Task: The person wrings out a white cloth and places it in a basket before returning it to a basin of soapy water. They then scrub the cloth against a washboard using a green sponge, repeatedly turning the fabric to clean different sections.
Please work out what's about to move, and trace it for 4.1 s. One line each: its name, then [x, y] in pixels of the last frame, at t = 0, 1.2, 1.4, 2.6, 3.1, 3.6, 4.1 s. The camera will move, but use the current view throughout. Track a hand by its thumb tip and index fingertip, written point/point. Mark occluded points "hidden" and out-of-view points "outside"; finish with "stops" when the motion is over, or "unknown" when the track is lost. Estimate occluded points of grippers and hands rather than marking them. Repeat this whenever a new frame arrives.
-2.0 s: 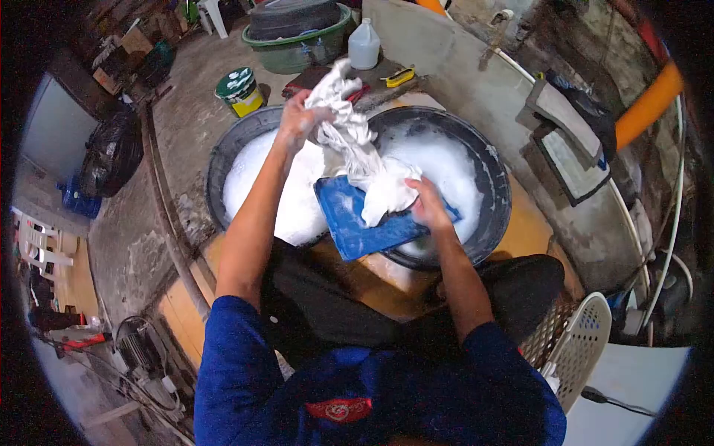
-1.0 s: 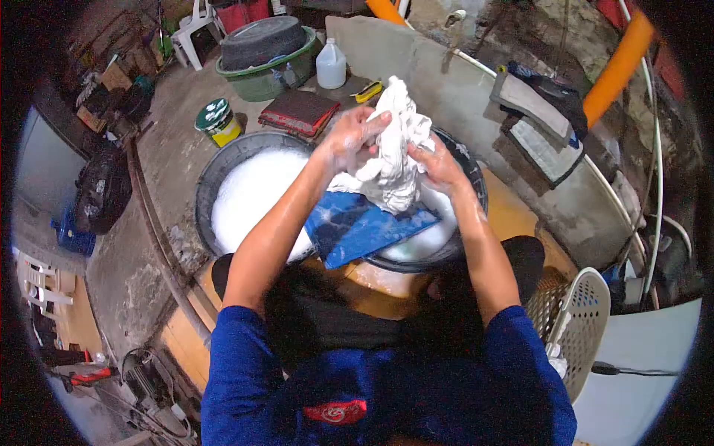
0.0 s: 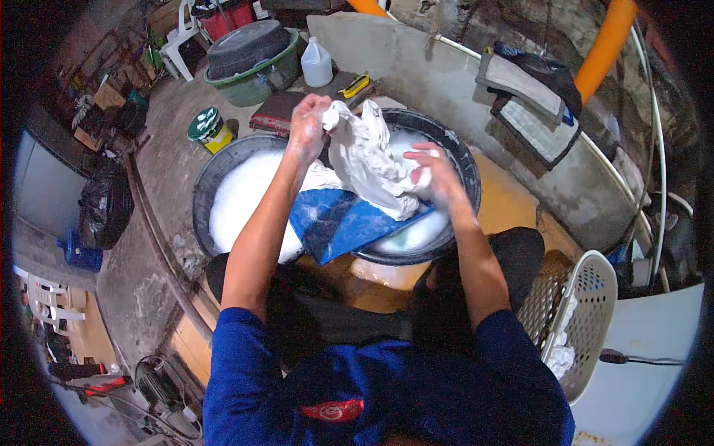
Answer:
white cloth: [368, 162] [372, 204] [377, 198] [250, 70] [271, 88] [296, 108] [315, 125]
left hand: [330, 98]/[329, 106] [375, 174]/[370, 168] [380, 161]/[374, 156] [216, 129]/[208, 118] unknown
right hand: [413, 158]/[413, 145] [380, 209]/[385, 198] [382, 191]/[389, 178] unknown

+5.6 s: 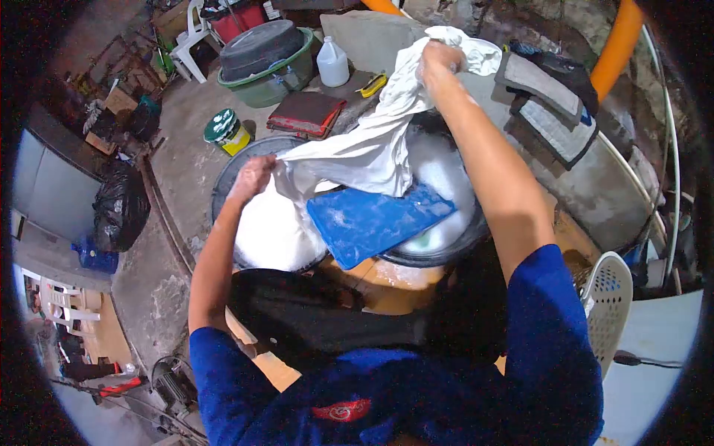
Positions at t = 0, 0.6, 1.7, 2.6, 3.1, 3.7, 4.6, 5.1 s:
white cloth: [370, 145] [338, 153] [360, 193] [386, 181] [357, 191] [372, 184] [374, 185] [399, 173]
left hand: [270, 168]/[274, 162] [229, 140]/[242, 141] [334, 208]/[329, 199] [339, 170]/[333, 165] [364, 219]/[348, 188] [402, 204]/[412, 193] [406, 202]/[413, 191] [384, 105]/[388, 102]
right hand: [433, 63]/[432, 58] [412, 48]/[423, 47] [384, 243]/[384, 207] [472, 181]/[467, 178] [366, 180]/[369, 159] [432, 152]/[432, 143] [431, 166]/[432, 149] [459, 144]/[453, 130]

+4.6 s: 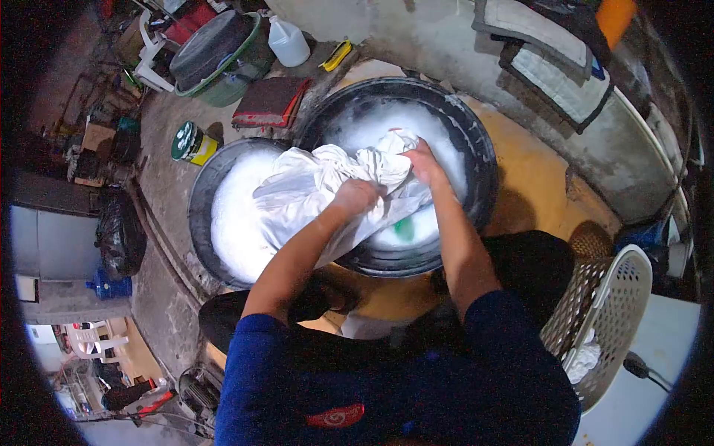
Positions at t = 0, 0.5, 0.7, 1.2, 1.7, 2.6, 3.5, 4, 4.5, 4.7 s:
white cloth: [331, 187] [350, 176] [345, 180] [318, 181] [305, 209] [291, 208] [294, 215] [282, 215] [282, 229] [290, 229]
left hand: [373, 200]/[382, 185] [321, 91]/[327, 86] [332, 93]/[337, 91] [237, 99]/[239, 103] [255, 228]/[255, 212] [235, 212]/[230, 207] [259, 180]/[250, 180] [198, 201]/[200, 206] [237, 223]/[231, 197] [250, 236]/[244, 220]
right hand: [398, 154]/[397, 131] [422, 127]/[414, 107] [397, 141]/[386, 118] [351, 144]/[346, 127] [354, 171]/[349, 158] [312, 264]/[278, 239] [291, 267]/[276, 250] [268, 249]/[262, 233] [260, 203]/[261, 178] [274, 212]/[269, 197]

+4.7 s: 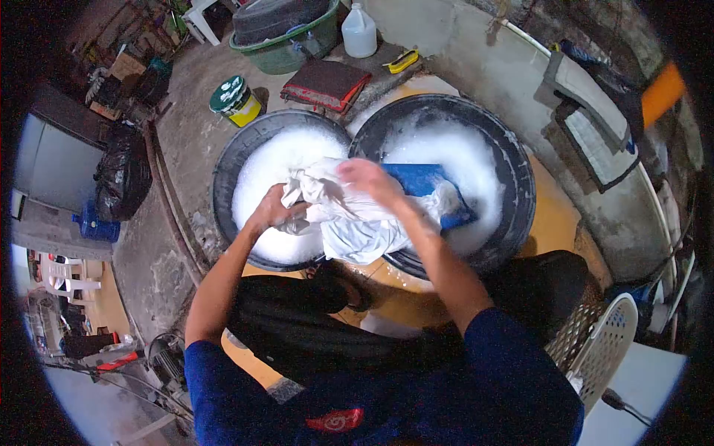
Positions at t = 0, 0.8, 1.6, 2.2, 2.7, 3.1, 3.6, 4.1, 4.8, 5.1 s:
white cloth: [351, 212] [354, 201] [400, 212] [370, 208] [398, 205] [404, 204] [369, 211] [391, 179] [374, 195] [370, 194]
left hand: [308, 208]/[301, 190] [272, 201]/[274, 186] [293, 196]/[295, 174] [324, 239]/[333, 224] [317, 231]/[333, 193] [332, 247]/[336, 210] [311, 216]/[321, 195] [337, 113]/[334, 93] [319, 135]/[310, 116] [317, 133]/[308, 140]
right hand: [349, 189]/[344, 173] [387, 157]/[395, 153] [501, 211]/[491, 194] [391, 239]/[393, 230] [478, 164]/[480, 147] [535, 163]/[521, 158] [425, 240]/[422, 219] [452, 143]/[450, 135] [408, 192]/[410, 172] [405, 197]/[397, 176]

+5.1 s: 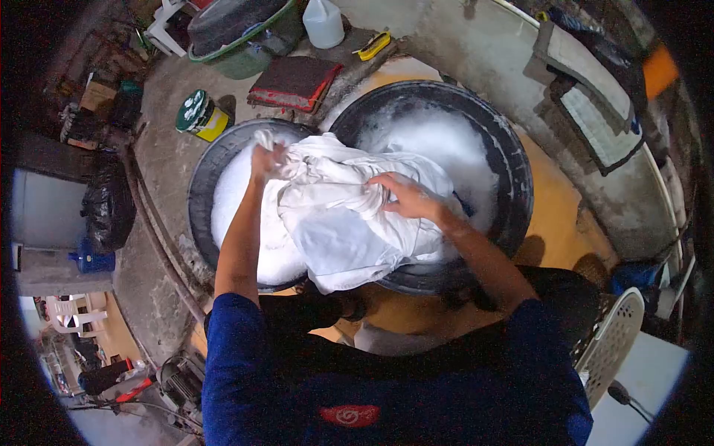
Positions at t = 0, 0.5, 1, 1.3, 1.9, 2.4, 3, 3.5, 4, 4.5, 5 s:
white cloth: [346, 206] [362, 207] [372, 200] [370, 203] [366, 199] [358, 192] [378, 200] [378, 200] [370, 194] [378, 192] [370, 196]
left hand: [282, 144]/[275, 152] [340, 236]/[337, 210] [373, 277]/[379, 247] [336, 283]/[359, 270] [285, 233]/[289, 212] [282, 252]/[277, 229] [306, 180]/[297, 174] [277, 185]/[278, 185] [223, 217]/[220, 214] [290, 182]/[290, 184] [289, 187]/[292, 194]
right hand: [383, 208]/[372, 187] [400, 164]/[393, 158] [416, 140]/[416, 127] [418, 150]/[420, 134] [390, 244]/[395, 221] [388, 226]/[388, 217] [438, 195]/[444, 187] [460, 193]/[464, 184] [435, 137]/[440, 134] [420, 181]/[429, 174] [436, 195]/[439, 191]

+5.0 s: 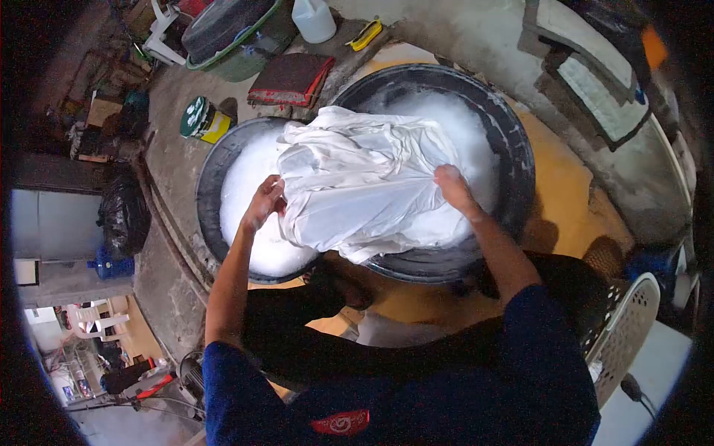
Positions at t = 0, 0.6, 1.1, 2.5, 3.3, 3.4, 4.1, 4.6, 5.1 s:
left hand: [281, 181]/[285, 188] [233, 183]/[234, 193] [274, 178]/[261, 158] [235, 179]/[234, 184] [277, 168]/[275, 181] [276, 161]/[273, 174] [286, 173]/[282, 170] [295, 246]/[294, 242] [286, 272]/[283, 266]
right hand: [433, 179]/[436, 175] [413, 240]/[410, 238] [392, 228]/[394, 216] [413, 225]/[408, 221] [442, 131]/[445, 125] [443, 129]/[446, 124] [456, 164]/[471, 152] [461, 201]/[463, 200] [453, 231]/[454, 228]

